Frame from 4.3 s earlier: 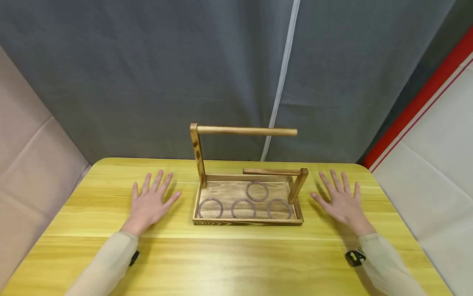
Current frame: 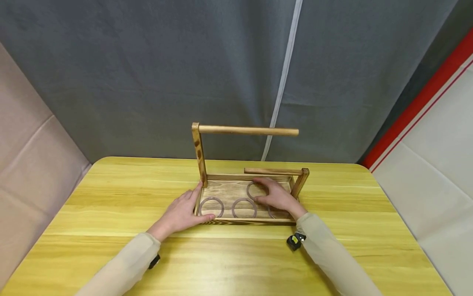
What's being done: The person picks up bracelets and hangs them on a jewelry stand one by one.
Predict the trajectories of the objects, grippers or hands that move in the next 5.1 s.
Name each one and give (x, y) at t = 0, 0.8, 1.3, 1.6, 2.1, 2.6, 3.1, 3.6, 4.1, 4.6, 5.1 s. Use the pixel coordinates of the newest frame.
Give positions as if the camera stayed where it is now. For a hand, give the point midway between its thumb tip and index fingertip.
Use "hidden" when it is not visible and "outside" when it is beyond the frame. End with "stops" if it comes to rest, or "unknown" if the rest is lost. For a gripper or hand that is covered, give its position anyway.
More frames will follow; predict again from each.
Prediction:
pale purple bangle: (258, 192) (258, 197) (258, 200) (258, 201) (258, 200) (262, 202) (266, 202) (272, 201) (280, 191) (294, 168) (302, 143)
right hand: (254, 189) (255, 195) (255, 201) (255, 202) (254, 203) (258, 203) (263, 204) (268, 203) (276, 192) (293, 168) (300, 143)

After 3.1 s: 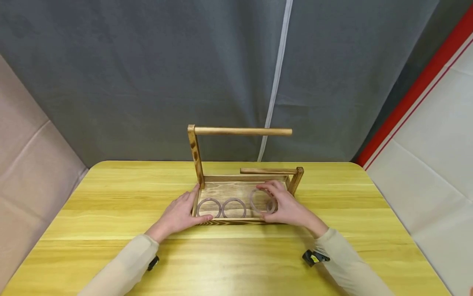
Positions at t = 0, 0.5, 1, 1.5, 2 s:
pale purple bangle: (262, 201) (268, 199) (275, 190) (289, 167) (295, 142)
right hand: (259, 203) (264, 202) (272, 191) (287, 167) (294, 142)

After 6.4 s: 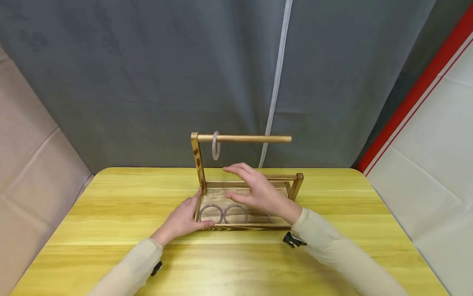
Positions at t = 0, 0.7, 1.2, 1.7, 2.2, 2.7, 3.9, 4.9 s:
right hand: (224, 184) (229, 212) (228, 214) (230, 211) (232, 209) (231, 212) (231, 214) (233, 209)

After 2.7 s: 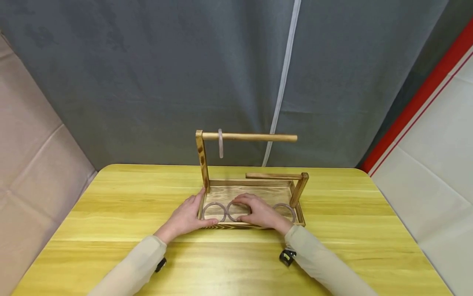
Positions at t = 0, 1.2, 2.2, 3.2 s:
pale purple bangle: (239, 212) (238, 212) (243, 206) (254, 204)
right hand: (234, 211) (234, 213) (237, 208) (247, 207)

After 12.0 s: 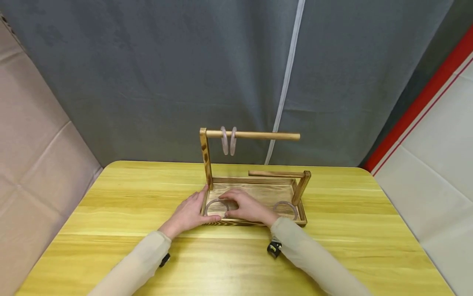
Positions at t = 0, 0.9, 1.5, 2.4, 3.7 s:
pale purple bangle: (217, 210) (223, 207) (224, 205) (230, 201) (227, 191)
right hand: (221, 207) (220, 206) (219, 204) (224, 201) (223, 192)

